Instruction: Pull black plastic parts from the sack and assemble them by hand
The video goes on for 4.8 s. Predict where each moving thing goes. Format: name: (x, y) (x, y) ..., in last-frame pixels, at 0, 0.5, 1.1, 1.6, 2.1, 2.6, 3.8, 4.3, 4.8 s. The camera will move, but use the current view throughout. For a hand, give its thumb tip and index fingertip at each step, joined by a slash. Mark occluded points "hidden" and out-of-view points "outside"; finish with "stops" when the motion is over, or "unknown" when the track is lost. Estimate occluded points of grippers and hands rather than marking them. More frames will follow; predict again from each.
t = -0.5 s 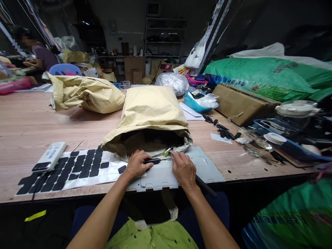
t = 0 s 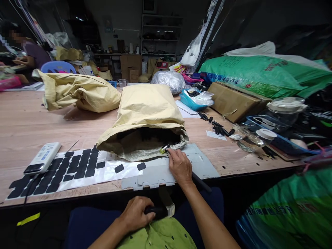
small mallet with yellow-green head and black handle: (165, 149) (165, 149) (166, 149) (167, 151) (154, 158) (157, 157) (166, 150) stops
black plastic part: hidden hidden hidden (146, 161) (147, 162) (147, 161) (153, 212) hidden hidden
left hand: (152, 214)/(154, 209) (162, 181)/(162, 183) (143, 136)/(141, 133) (146, 163)/(149, 161) (147, 165)/(150, 161) (147, 165)/(150, 161) (151, 216)/(153, 209) (157, 155)/(155, 155) (144, 142)/(143, 141)
right hand: (171, 155)/(168, 149) (172, 155)/(168, 149) (172, 155)/(168, 149) (171, 156)/(167, 150) (158, 165)/(154, 158) (160, 165)/(156, 157) (171, 156)/(168, 150) stops

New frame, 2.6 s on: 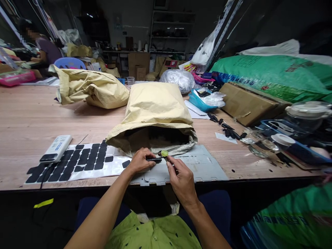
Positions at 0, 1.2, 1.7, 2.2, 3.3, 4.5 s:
small mallet with yellow-green head and black handle: (165, 155) (173, 149) (173, 149) (173, 149) (156, 159) (170, 148)
black plastic part: (154, 159) (157, 209) hidden hidden hidden hidden
black plastic part: hidden hidden hidden hidden (150, 159) (156, 201)
left hand: (154, 163)/(157, 159) (155, 212)/(158, 206) (165, 154)/(163, 154) (151, 140)/(151, 139) (154, 162)/(154, 159) (156, 203)/(158, 198)
right hand: (168, 164)/(165, 156) (179, 155)/(176, 149) (179, 155)/(176, 149) (179, 155)/(176, 149) (163, 165)/(157, 156) (177, 155)/(173, 148)

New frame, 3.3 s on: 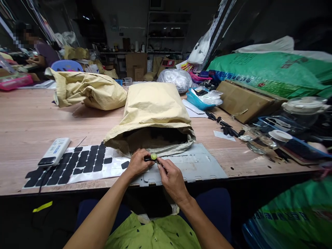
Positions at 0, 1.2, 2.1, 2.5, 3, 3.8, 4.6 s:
small mallet with yellow-green head and black handle: (155, 158) (169, 148) (169, 147) (168, 148) (159, 158) (168, 152) (170, 146)
black plastic part: (149, 158) (156, 201) hidden hidden hidden hidden hidden
black plastic part: hidden hidden hidden (153, 158) (151, 159) (153, 159) (155, 196)
left hand: (153, 161)/(153, 159) (155, 203)/(157, 197) (154, 133)/(155, 129) (153, 160)/(155, 155) (153, 161)/(155, 157) (153, 161)/(155, 157) (154, 201)/(158, 196)
right hand: (162, 164)/(156, 156) (175, 154)/(171, 147) (175, 154)/(171, 147) (175, 153)/(171, 147) (164, 163)/(159, 156) (172, 158)/(168, 151) (177, 151)/(173, 145)

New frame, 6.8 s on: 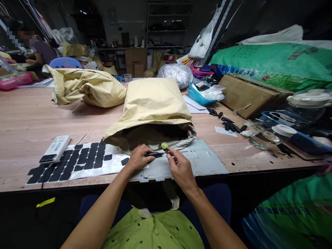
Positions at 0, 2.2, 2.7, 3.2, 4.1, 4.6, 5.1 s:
small mallet with yellow-green head and black handle: (165, 147) (171, 143) (171, 142) (170, 143) (160, 151) (160, 152) (169, 144)
left hand: (153, 157)/(154, 153) (158, 138)/(158, 132) (155, 136)/(158, 132) (153, 157)/(154, 152) stops
right hand: (170, 154)/(165, 147) (177, 148)/(174, 142) (177, 148)/(174, 142) (177, 148)/(174, 142) (163, 158)/(159, 151) (164, 159)/(159, 151) (173, 152)/(169, 144)

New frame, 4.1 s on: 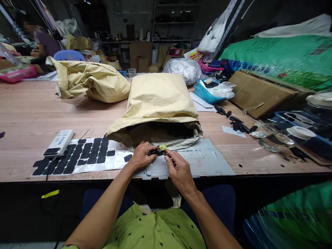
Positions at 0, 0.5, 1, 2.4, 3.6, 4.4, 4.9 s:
small mallet with yellow-green head and black handle: (164, 149) (164, 150) (174, 142) (173, 141) (175, 142) (164, 149) (171, 141)
left hand: (155, 155)/(158, 151) (155, 154)/(158, 151) (155, 154)/(157, 151) (157, 121)/(158, 120) (155, 154)/(158, 150) stops
right hand: (167, 156)/(163, 149) (168, 158)/(163, 149) (178, 150)/(174, 142) (179, 147)/(176, 141) (178, 150)/(174, 142) (170, 155)/(165, 148) (179, 145)/(175, 139)

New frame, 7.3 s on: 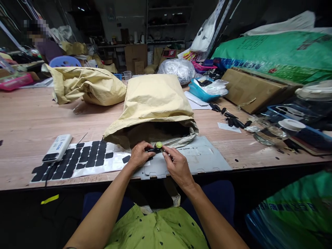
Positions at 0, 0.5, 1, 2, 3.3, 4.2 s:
small mallet with yellow-green head and black handle: (160, 147) (162, 143) (171, 138) (170, 140) (170, 139) (159, 149)
left hand: (154, 153)/(153, 149) (154, 153)/(153, 150) (153, 153)/(153, 149) (152, 185)/(153, 187) (157, 139)/(155, 137) (153, 154)/(154, 150)
right hand: (165, 152)/(160, 144) (165, 151)/(161, 144) (177, 144)/(172, 137) (177, 145)/(174, 139) (177, 145)/(173, 138) (164, 154)/(159, 147)

